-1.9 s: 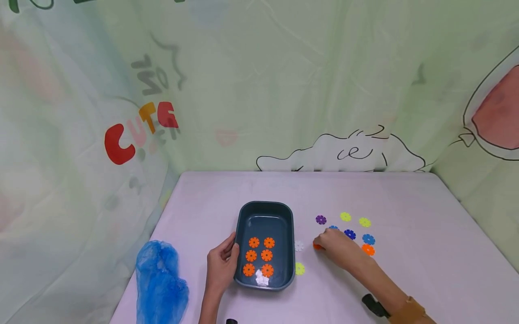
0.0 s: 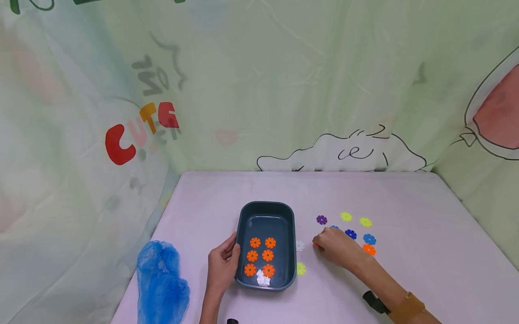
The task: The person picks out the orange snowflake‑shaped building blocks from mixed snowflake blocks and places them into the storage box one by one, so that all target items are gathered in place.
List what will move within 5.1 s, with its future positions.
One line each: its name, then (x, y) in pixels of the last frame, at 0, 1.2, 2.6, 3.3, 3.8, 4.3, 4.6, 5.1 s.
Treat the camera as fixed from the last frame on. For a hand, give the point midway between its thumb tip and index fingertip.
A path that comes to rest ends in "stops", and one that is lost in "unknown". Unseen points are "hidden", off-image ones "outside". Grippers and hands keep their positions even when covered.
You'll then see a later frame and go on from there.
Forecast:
orange snowflake block: (315, 246) (301, 222) (258, 223) hidden hidden hidden hidden hidden
right hand: (327, 247) (316, 225) (269, 223) (265, 233) stops

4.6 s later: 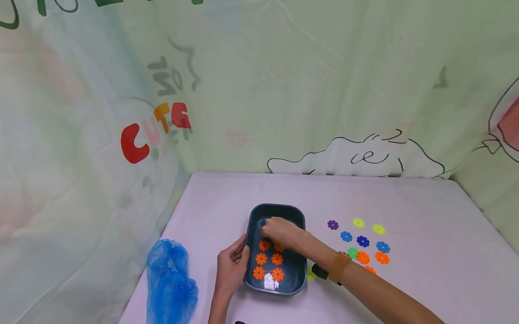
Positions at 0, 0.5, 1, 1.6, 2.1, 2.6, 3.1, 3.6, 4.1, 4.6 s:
right hand: (276, 238) (276, 238) (277, 235) (316, 207) (356, 224) (368, 251) (373, 263) (372, 261) (373, 261) (375, 255)

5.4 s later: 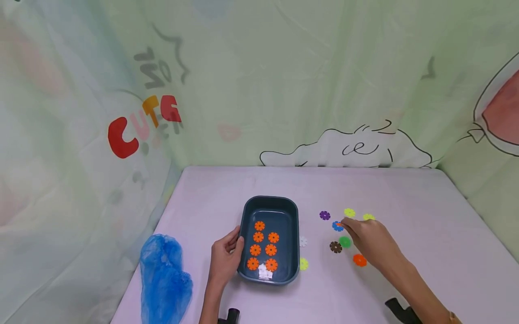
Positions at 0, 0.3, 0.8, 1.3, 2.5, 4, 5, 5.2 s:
orange snowflake block: (341, 224) (324, 216) (302, 205) (282, 208) (274, 227) stops
right hand: (354, 228) (340, 219) (315, 206) (297, 211) (284, 225) (283, 228) (282, 224) (288, 219)

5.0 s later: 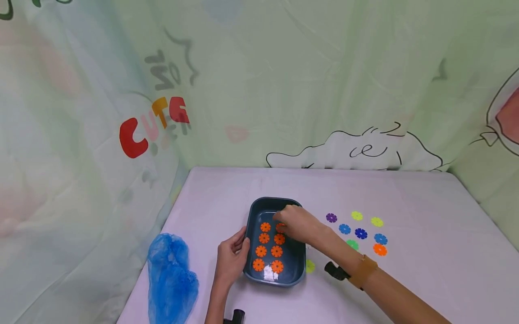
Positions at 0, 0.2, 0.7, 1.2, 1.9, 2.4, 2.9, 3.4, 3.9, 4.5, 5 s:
orange snowflake block: (369, 263) (369, 263) (369, 263) (369, 263) (369, 263) (369, 263) (369, 263) (368, 264) (364, 263) (364, 259) (364, 249)
right hand: (288, 226) (294, 221) (329, 213) (357, 221) (370, 248) (375, 265) (376, 268) (376, 269) (375, 268) (376, 266) (378, 258)

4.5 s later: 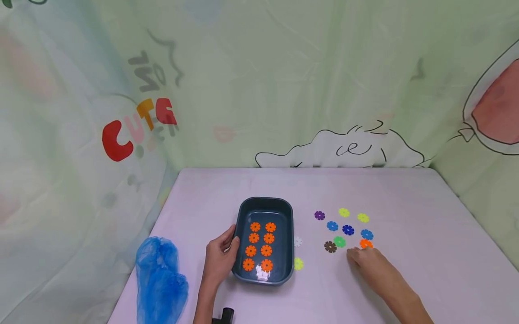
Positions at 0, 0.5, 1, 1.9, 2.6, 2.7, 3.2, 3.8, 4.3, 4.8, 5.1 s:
orange snowflake block: (349, 255) (349, 245) (326, 213) (288, 190) (265, 196) (261, 200) (257, 210) (255, 215) stops
right hand: (362, 261) (364, 253) (343, 223) (306, 193) (280, 197) (276, 199) (271, 211) (270, 217) (269, 220) (269, 219) (272, 211)

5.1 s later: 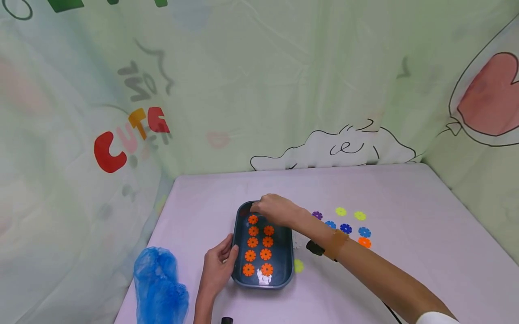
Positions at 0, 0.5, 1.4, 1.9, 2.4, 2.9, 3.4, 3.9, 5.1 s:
orange snowflake block: (365, 242) (365, 242) (365, 242) (365, 242) (365, 242) (365, 242) (364, 243) (362, 243) (328, 200)
left hand: (247, 239) (245, 234) (251, 227) (249, 231) (247, 235) stops
right hand: (269, 213) (324, 195) (371, 226) (372, 234) (374, 238) (376, 248) (375, 245) (374, 246) (345, 205)

